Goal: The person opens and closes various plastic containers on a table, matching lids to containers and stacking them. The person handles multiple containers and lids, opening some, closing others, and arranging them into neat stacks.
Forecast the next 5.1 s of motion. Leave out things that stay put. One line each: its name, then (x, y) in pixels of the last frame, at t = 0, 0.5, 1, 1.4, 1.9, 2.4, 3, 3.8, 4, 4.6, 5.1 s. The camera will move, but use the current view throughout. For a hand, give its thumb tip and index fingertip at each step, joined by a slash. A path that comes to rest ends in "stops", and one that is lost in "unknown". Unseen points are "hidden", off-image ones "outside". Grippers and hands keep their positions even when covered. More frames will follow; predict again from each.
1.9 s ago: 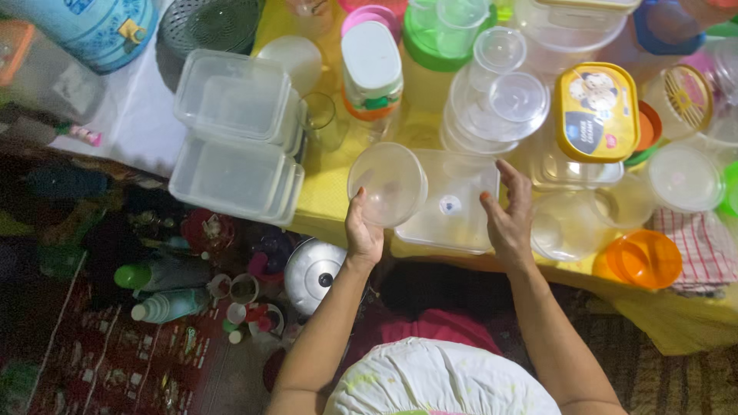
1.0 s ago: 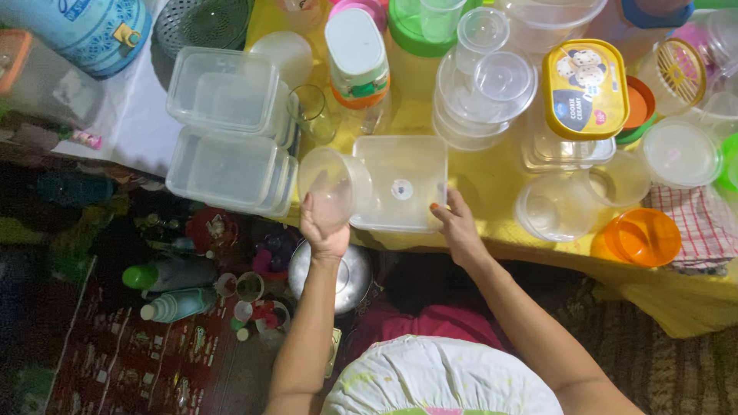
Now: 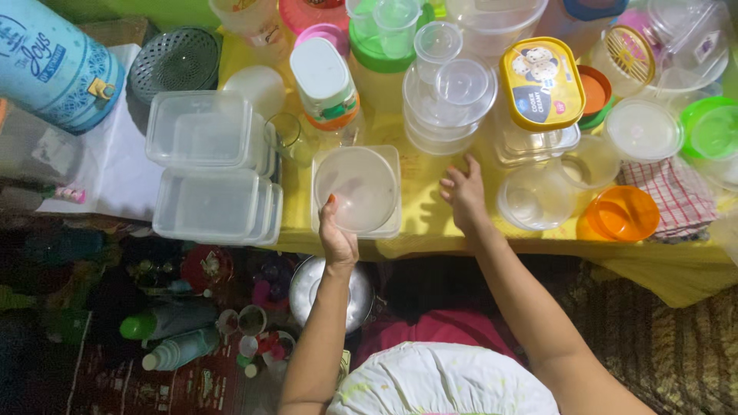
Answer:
round clear lidded tub: (355, 189) (352, 185) (354, 192) (353, 193) (343, 192) (345, 195) (420, 198) (408, 192) stops
square clear container with sticker: (356, 193) (356, 193) (356, 193) (356, 193) (356, 193) (342, 193) (331, 191) stops
stack of large round clear containers topped with cups: (447, 98) (448, 97) (423, 106) (413, 110) stops
left hand: (331, 198)/(340, 179) (329, 193)/(341, 172) (328, 200)/(340, 183) (329, 200)/(340, 186) (317, 200)/(330, 184) (318, 204)/(330, 186) (395, 196)/(406, 179) (395, 200)/(372, 201) (398, 200)/(372, 208) (480, 159)/(461, 146) (476, 152)/(475, 149)
right hand: (450, 168)/(467, 153) (454, 149)/(474, 135) (433, 155)/(451, 139) (426, 165)/(443, 147) (382, 229)/(380, 212) (388, 221)/(389, 197) (481, 194)/(481, 170) (550, 194)/(547, 179) (557, 190)/(553, 174) (557, 141)/(558, 119) (543, 141)/(539, 124)

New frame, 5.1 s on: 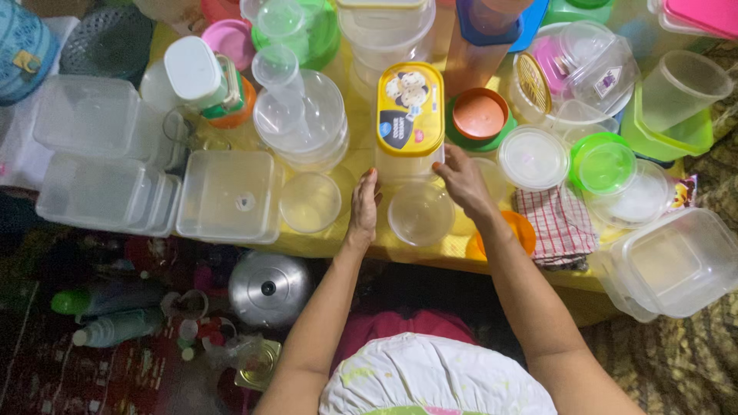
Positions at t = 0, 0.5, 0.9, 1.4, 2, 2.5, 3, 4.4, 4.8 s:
container stack with yellow ice cream lid: (409, 111) (389, 118) (383, 119) stops
round clear lid with pink sticker: (534, 157) (534, 157) (534, 157) (532, 167) (551, 160) (601, 136) (516, 183) (532, 179) (463, 211)
left hand: (370, 172)/(379, 166) (363, 181)/(368, 172) (362, 198)/(350, 177) (396, 227)/(388, 206) (437, 215)/(427, 197) (468, 215)/(464, 197) (492, 199)/(467, 171) (486, 181)/(483, 164) (403, 214)/(394, 200)
right hand: (434, 165)/(437, 147) (412, 169)/(415, 151) (425, 174)/(432, 156) (517, 205)/(521, 193) (550, 188)/(558, 181) (596, 172)/(602, 168) (528, 226)/(530, 217) (549, 194)/(549, 188) (484, 217)/(487, 211)

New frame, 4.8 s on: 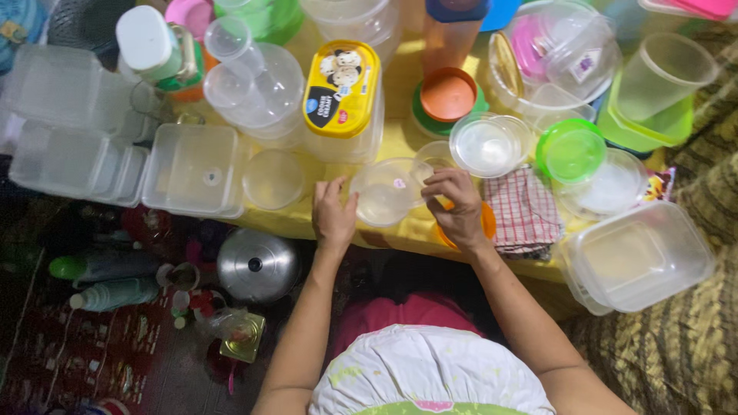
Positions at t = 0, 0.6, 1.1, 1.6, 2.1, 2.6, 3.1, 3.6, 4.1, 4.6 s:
round clear lid with pink sticker: (387, 190) (392, 210) (395, 212) (359, 221) (295, 208) (253, 177) (247, 175) stops
round clear tub: (382, 196) (382, 196) (398, 215) (367, 223) (303, 210) (260, 179) (254, 178) stops
left hand: (353, 192)/(344, 177) (347, 198)/(346, 190) (352, 214)/(353, 204) (339, 218)/(337, 186) (262, 203)/(257, 184) (247, 201)/(222, 175) (286, 205)/(249, 176) (318, 207)/(302, 183) (433, 210)/(443, 180) (475, 178)/(476, 150)
right hand: (427, 198)/(427, 192) (412, 201)/(431, 187) (404, 205)/(413, 171) (372, 219)/(382, 177) (315, 223)/(322, 188) (279, 204)/(281, 168) (304, 218)/(302, 178) (396, 199)/(402, 174) (524, 192)/(528, 170) (571, 158)/(612, 140)

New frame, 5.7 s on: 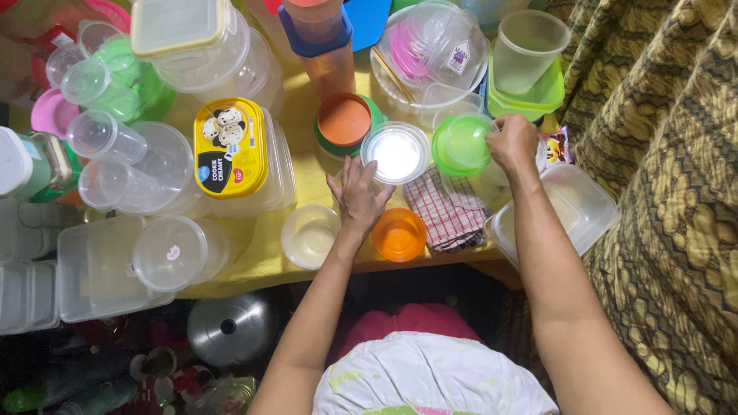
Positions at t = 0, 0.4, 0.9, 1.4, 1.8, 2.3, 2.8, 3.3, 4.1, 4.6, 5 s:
round green lid: (464, 144) (401, 152) (397, 159) stops
round clear lid: hidden (466, 184) (497, 223) (461, 179) (344, 263) (322, 258) (325, 256) (304, 255) (180, 273) (150, 265) (128, 271)
round clear tub: (311, 236) (311, 236) (311, 236) (311, 236) (311, 236) (311, 236) (311, 236) (310, 254) (193, 271) (161, 267) (144, 269)
left hand: (392, 189)/(375, 164) (390, 193)/(360, 146) (382, 196)/(372, 163) (337, 226)/(334, 205) (284, 270)/(269, 251) (278, 260)/(272, 263) (286, 255)/(280, 261) (272, 265)/(275, 235) (175, 284)/(161, 258) (126, 277)/(124, 269) (99, 306)/(76, 289)
right hand: (492, 134)/(493, 127) (434, 142)/(438, 137) (458, 202)/(473, 189) (464, 191)/(474, 182) (357, 229)/(359, 225) (340, 229)/(341, 225) (339, 229)/(341, 225) (320, 223)/(326, 217) (214, 285)/(208, 243) (177, 282)/(175, 246) (202, 285)/(198, 245)

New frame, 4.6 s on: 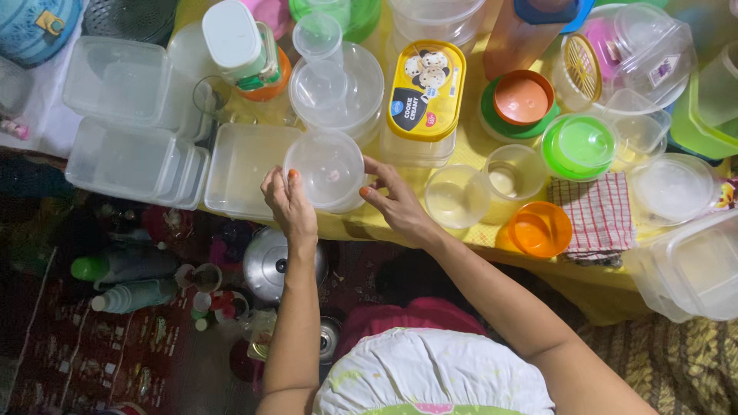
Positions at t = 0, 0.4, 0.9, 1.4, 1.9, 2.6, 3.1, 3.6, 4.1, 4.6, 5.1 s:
round clear lid: (324, 168) (310, 163) stops
round clear lid: (673, 189) (673, 189) (673, 189) (653, 184) (656, 189) (525, 166) (435, 208) (440, 214) (441, 210) (433, 216) (421, 210)
round clear tub: (457, 196) (457, 196) (457, 196) (457, 196) (457, 196) (457, 196) (457, 196) (457, 196) (457, 196) (431, 212) (420, 213)
left hand: (293, 173)/(284, 167) (321, 180)/(302, 159) (501, 208)/(506, 183) (598, 247)/(620, 217) (603, 236)/(618, 208) (494, 188)/(477, 164) (404, 200)/(408, 188) (407, 204)/(415, 199) (422, 193)/(418, 174) (413, 189)/(419, 179) (408, 203)/(399, 185)
right hand: (358, 189)/(358, 156) (393, 197)/(395, 159) (656, 171)/(667, 156) (693, 187)/(684, 166) (686, 174)/(681, 166) (555, 212)/(556, 204) (474, 204)/(477, 192) (479, 202)/(489, 196) (481, 203)/(484, 199) (462, 218)/(465, 192) (445, 209)/(444, 187)

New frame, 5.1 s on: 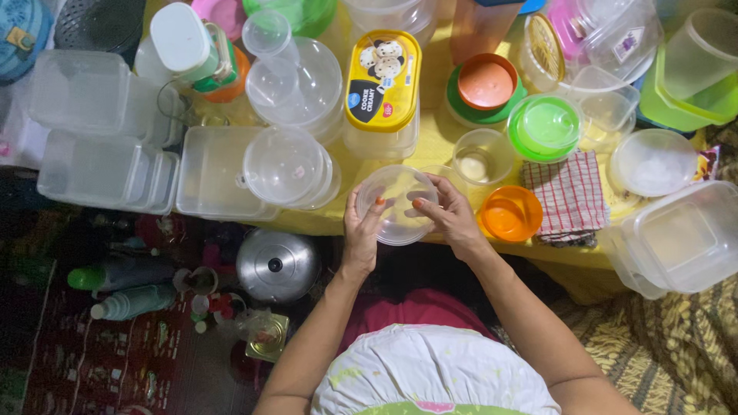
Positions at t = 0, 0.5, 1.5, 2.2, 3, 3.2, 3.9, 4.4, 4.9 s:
round clear lid: (397, 204) (370, 201) (358, 193) stops
round clear tub: (397, 207) (370, 205) (359, 195) stops
round clear lid: (653, 163) (653, 163) (653, 163) (638, 157) (637, 155) (637, 156) (639, 164) (529, 174) (431, 200)
left hand: (381, 199)/(373, 181) (344, 205)/(341, 198) (414, 197)/(403, 184) (581, 205)/(592, 173) (599, 169)/(588, 153) (599, 170)/(589, 153) (567, 180)/(570, 157) (473, 203)/(465, 176) (412, 199)/(407, 172)
right hand: (418, 202)/(418, 180) (416, 212)/(414, 191) (528, 179)/(531, 170) (655, 162)/(663, 149) (673, 150)/(667, 135) (670, 153)/(672, 136) (658, 152)/(658, 139) (573, 156)/(569, 142) (458, 208)/(463, 186)

